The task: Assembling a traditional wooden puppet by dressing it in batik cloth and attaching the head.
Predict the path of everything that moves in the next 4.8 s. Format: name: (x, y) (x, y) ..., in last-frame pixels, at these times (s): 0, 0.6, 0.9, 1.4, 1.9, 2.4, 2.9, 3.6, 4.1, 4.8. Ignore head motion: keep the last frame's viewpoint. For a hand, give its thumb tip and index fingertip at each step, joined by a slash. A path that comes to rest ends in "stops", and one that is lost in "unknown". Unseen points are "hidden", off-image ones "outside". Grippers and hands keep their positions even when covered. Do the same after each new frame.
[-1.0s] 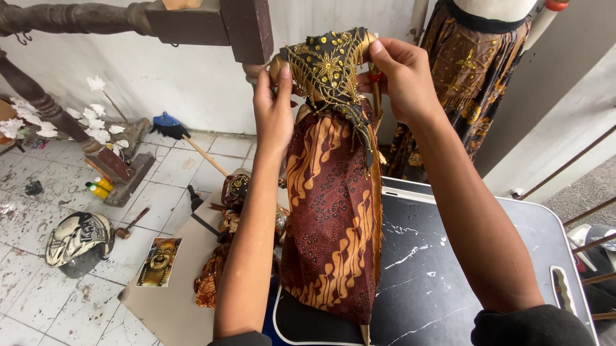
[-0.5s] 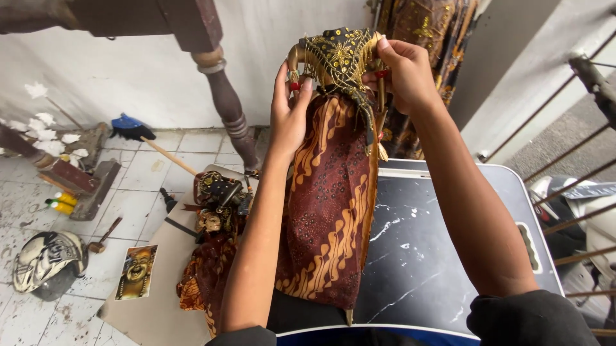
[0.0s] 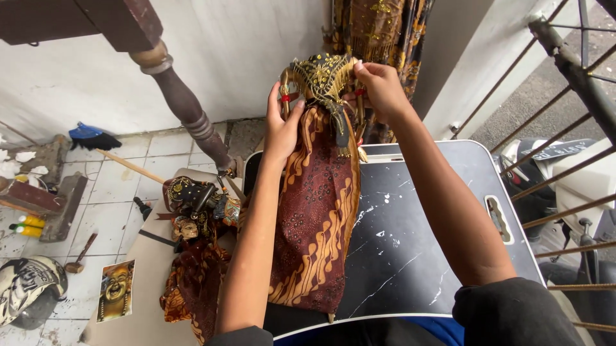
headless wooden puppet with maroon batik skirt: (320, 183) (324, 205) (325, 213) (334, 217) (337, 219) (338, 222) (339, 222) (344, 227) (352, 220) (360, 202)
left hand: (300, 101)/(279, 82) (317, 134)/(295, 123) (316, 141)/(297, 133) (325, 153)/(311, 142) (332, 161)/(320, 147) (317, 171)/(313, 162) (341, 159)/(324, 143) (338, 182)/(339, 182) (354, 243)/(345, 201) (352, 215)/(358, 189)
right hand: (355, 64)/(349, 75) (350, 111)/(348, 118) (352, 122)/(350, 128) (362, 128)/(361, 131) (362, 139)/(360, 123) (350, 137)/(347, 130) (349, 144)/(347, 137) (375, 275)/(357, 230) (386, 203)/(381, 203) (380, 161)/(381, 160)

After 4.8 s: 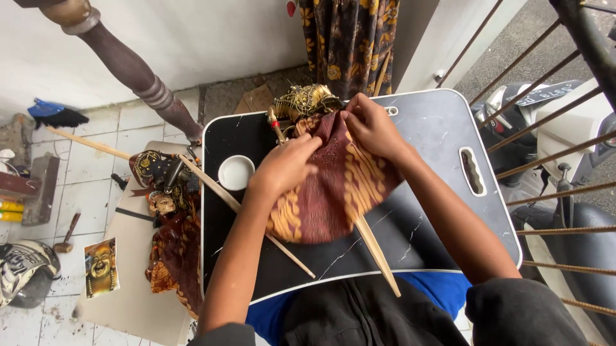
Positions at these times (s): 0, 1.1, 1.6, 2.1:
headless wooden puppet with maroon batik skirt: (324, 161) (310, 139) stops
left hand: (316, 176)/(322, 147) (299, 90)/(291, 89) (292, 136)/(304, 94) (297, 131)/(299, 113)
right hand: (344, 114)/(346, 113) (331, 87)/(336, 95) (328, 86)/(332, 91) (322, 132)/(326, 78)

